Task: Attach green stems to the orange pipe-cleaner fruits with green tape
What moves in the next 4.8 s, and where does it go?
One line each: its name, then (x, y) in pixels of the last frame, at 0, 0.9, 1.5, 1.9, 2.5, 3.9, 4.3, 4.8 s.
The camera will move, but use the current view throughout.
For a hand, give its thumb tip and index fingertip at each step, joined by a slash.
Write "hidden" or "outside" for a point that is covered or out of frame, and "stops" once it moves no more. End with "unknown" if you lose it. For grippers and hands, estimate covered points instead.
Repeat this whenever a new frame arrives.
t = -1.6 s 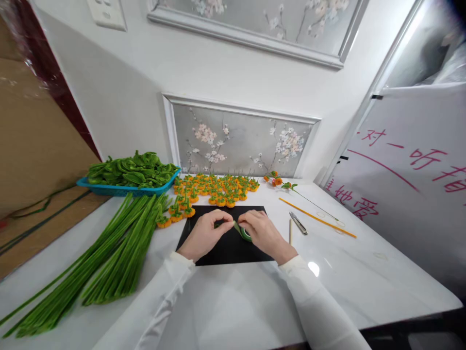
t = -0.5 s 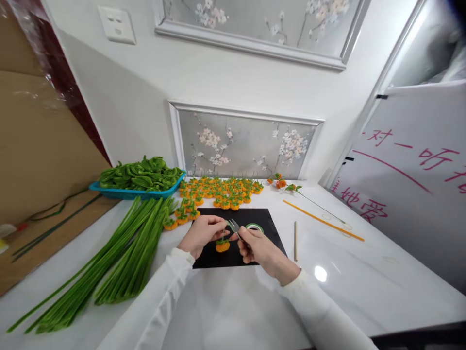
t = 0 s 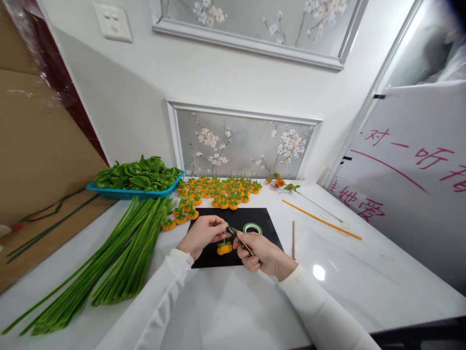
metal thread snips: (240, 240) (240, 226) (265, 223) (277, 234) stops
left hand: (235, 226)/(227, 228) (237, 228)/(231, 229) (237, 225)/(236, 218) (240, 233)/(239, 217) (238, 238)/(241, 225) (231, 234)/(241, 230) (230, 233)/(240, 233) (232, 236)/(238, 234)
right hand: (238, 231)/(239, 246) (243, 220)/(242, 235) (267, 224)/(267, 222) (238, 236)/(236, 230) (242, 235)/(240, 234) (239, 234)/(241, 239) stops

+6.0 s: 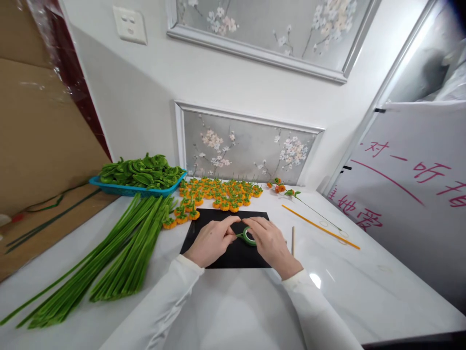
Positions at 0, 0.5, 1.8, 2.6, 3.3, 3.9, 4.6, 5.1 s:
orange pipe-cleaner fruit: hidden (228, 228) (239, 227) (242, 222) (241, 226) (243, 227) (243, 227) (242, 224)
left hand: (233, 235)/(242, 223) (228, 213)/(234, 211) (246, 231)/(247, 230) (243, 230)/(245, 216) (246, 232)/(252, 226) (247, 234)/(252, 222) (248, 236)/(254, 221) (248, 232)/(245, 207)
right hand: (249, 229)/(242, 222) (248, 226)/(244, 232) (243, 234)/(240, 223) (258, 220)/(254, 214) (246, 228)/(246, 226) (251, 225)/(250, 225) (250, 228)/(251, 224) (254, 227)/(253, 216)

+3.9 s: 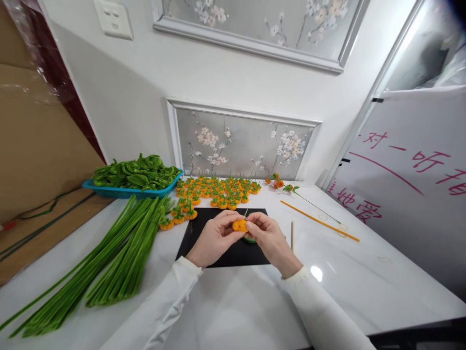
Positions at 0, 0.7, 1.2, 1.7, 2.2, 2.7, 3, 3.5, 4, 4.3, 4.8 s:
orange pipe-cleaner fruit: (240, 226) (239, 226) (238, 222) (243, 223) (242, 221) (242, 221) (240, 221) (241, 224) (231, 214) (237, 211) hidden
left hand: (244, 232)/(249, 220) (245, 234)/(251, 219) (245, 231)/(242, 205) (245, 231)/(244, 219) (243, 228)/(241, 216) (246, 232)/(247, 212) (244, 230)/(245, 212) (248, 231)/(249, 216) (234, 217)/(234, 208) (242, 227)/(242, 219) (233, 230)/(233, 224)
right hand: (247, 223)/(248, 223) (247, 227)/(248, 222) (251, 226)/(250, 214) (246, 229)/(246, 214) (251, 229)/(252, 204) (246, 228)/(245, 216) (250, 226)/(246, 216) (247, 226)/(247, 222) (248, 221)/(243, 221) (256, 213)/(255, 215) (213, 199)/(214, 202)

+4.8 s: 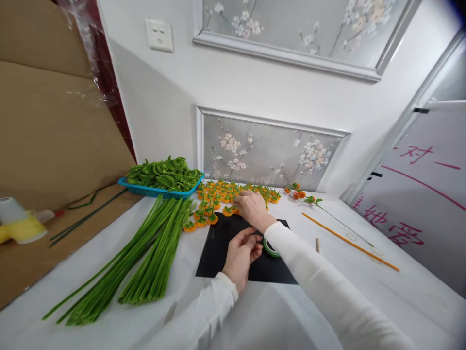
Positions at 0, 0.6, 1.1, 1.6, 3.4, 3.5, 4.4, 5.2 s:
orange pipe-cleaner fruit: hidden hidden hidden (264, 210) (240, 217) (237, 216) (256, 230) (260, 235)
left hand: (257, 237)/(257, 230) (259, 237)/(258, 233) (255, 236)/(256, 236) (258, 227)/(250, 223) (243, 215)/(242, 213) (239, 213)/(239, 210) (262, 231)/(261, 225) (265, 231)/(261, 231)
right hand: (236, 203)/(237, 206) (230, 195)/(230, 198) (219, 197)/(218, 201) (255, 205)/(251, 208) unknown

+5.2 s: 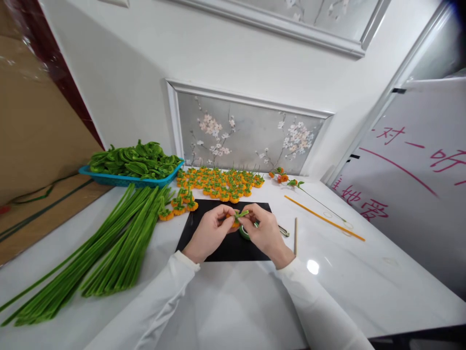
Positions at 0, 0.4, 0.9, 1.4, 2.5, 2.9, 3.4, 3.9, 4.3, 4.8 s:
orange pipe-cleaner fruit: (235, 222) (236, 223) (233, 224) (233, 224) (229, 225) (230, 222) (231, 222) (230, 223) (231, 232) (233, 223)
left hand: (239, 217)/(236, 218) (240, 219)/(239, 217) (240, 216)/(234, 216) (240, 216)/(233, 210) (235, 225)/(239, 230) (234, 222)/(236, 219) (236, 227)/(242, 224) (233, 224)/(240, 225) (231, 229)/(237, 234) (237, 222)/(236, 213)
right hand: (242, 218)/(241, 218) (244, 219)/(239, 221) (242, 221)/(236, 210) (243, 221)/(235, 221) (244, 228)/(240, 228) (243, 226)/(239, 229) (240, 224)/(241, 226) (241, 226)/(238, 227) (242, 225)/(234, 227) (244, 224)/(239, 228)

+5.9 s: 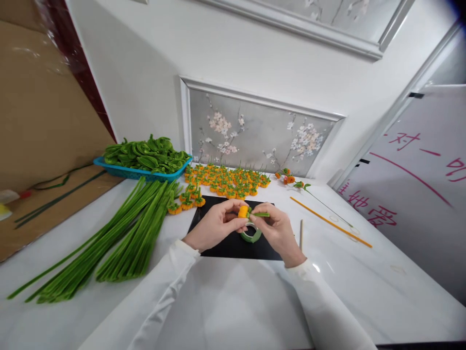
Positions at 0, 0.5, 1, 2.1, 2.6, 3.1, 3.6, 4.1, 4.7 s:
orange pipe-cleaner fruit: (243, 212) (241, 221) (240, 218) (233, 223) (236, 232) (235, 228) (240, 229) (242, 231) (236, 227)
left hand: (250, 221)/(250, 211) (244, 208)/(247, 225) (252, 225)/(250, 214) (248, 225)/(243, 226) (247, 228)/(238, 228) (244, 223)/(237, 227) (247, 222)/(240, 223) (249, 226)/(240, 227) (246, 221)/(244, 225)
right hand: (252, 217)/(251, 218) (252, 221)/(249, 224) (248, 218)/(247, 223) (247, 223)/(244, 227) (248, 222)/(244, 227) (247, 224)/(241, 223) (252, 218)/(248, 225) (251, 218)/(247, 223) (245, 221)/(244, 221)

